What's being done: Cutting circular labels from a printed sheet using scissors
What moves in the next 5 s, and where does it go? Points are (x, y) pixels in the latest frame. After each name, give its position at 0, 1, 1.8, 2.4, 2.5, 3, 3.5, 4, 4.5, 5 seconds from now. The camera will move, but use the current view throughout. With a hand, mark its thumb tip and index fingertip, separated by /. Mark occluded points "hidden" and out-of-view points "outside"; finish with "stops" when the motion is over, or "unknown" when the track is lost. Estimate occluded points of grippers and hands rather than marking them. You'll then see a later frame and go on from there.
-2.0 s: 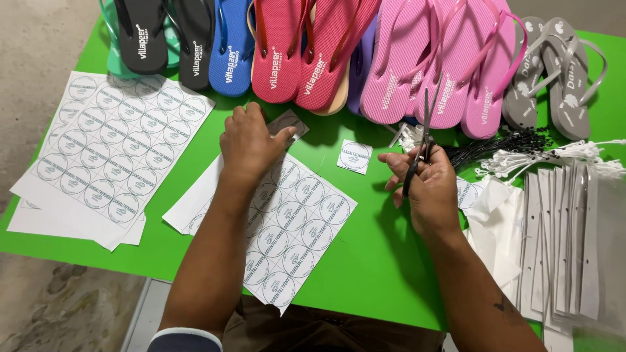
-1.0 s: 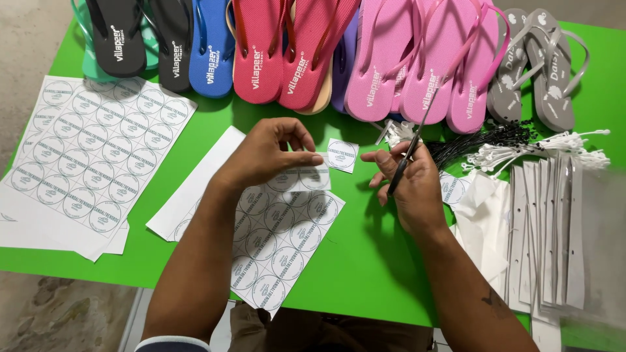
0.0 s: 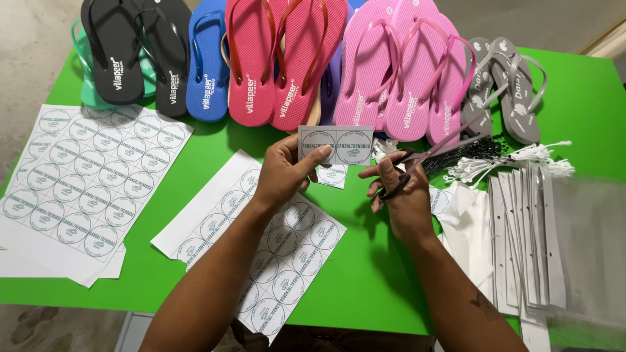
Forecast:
black-handled scissors: (421, 159) (409, 158) (418, 158) (347, 190) (345, 188) stops
printed paper label piece: (335, 146) (319, 147) (334, 139) (318, 125) (325, 131) (332, 137) stops
left hand: (329, 149)/(325, 151) (318, 148)/(313, 149) (326, 144)/(322, 150) (310, 132)/(309, 131) (319, 135)/(317, 136) (327, 139)/(327, 143) stops
right hand: (383, 156)/(387, 160) (369, 161)/(365, 170) (394, 160)/(373, 167) (335, 212)/(342, 237) (334, 214)/(339, 237) (332, 210)/(341, 236) stops

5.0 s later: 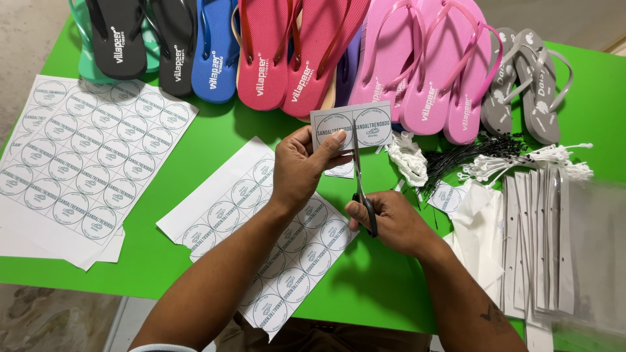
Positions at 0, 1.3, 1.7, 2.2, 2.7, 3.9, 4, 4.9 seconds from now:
printed paper label piece: (351, 127) (345, 126) (339, 130) (340, 132) (340, 133) (337, 136) (338, 138) (344, 140)
left hand: (347, 129)/(343, 135) (343, 126)/(340, 129) (332, 121)/(328, 125) (335, 124)/(331, 128) (335, 124)/(331, 128) (335, 126)/(332, 130) (337, 127)/(334, 133) (339, 131)/(334, 139)

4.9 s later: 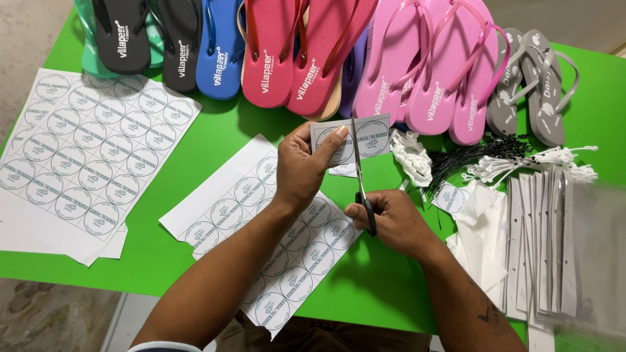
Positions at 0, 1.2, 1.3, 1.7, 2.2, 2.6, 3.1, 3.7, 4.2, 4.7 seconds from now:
black-handled scissors: (359, 176) (451, 156) (460, 159) (454, 152) (454, 156) (452, 156) (449, 159) (451, 160) (380, 171) (365, 181)
printed paper label piece: (350, 139) (371, 153) (376, 159) (384, 156) (384, 156) (378, 163) (366, 162) (368, 152) (335, 124) (339, 126)
single square paper label: hidden (333, 147) (339, 153) (321, 144) (305, 155) (293, 163) (293, 163) (293, 163) hidden hidden
left hand: (346, 130)/(340, 138) (360, 142)/(342, 122) (367, 148)/(350, 127) (336, 143)/(330, 142) (318, 142)/(311, 125) (370, 163)/(362, 167) (367, 148)/(357, 154) (367, 156)/(361, 160) (336, 126)/(331, 133) (340, 128)/(334, 136)
right hand: (344, 204)/(357, 228) (398, 160)/(406, 164) (395, 162)/(413, 161) (397, 162)/(422, 158) (398, 160)/(421, 158) (407, 152)/(421, 155) (383, 168)/(412, 159) (390, 162)/(408, 159) (366, 192)/(360, 215) (354, 204)/(360, 226)

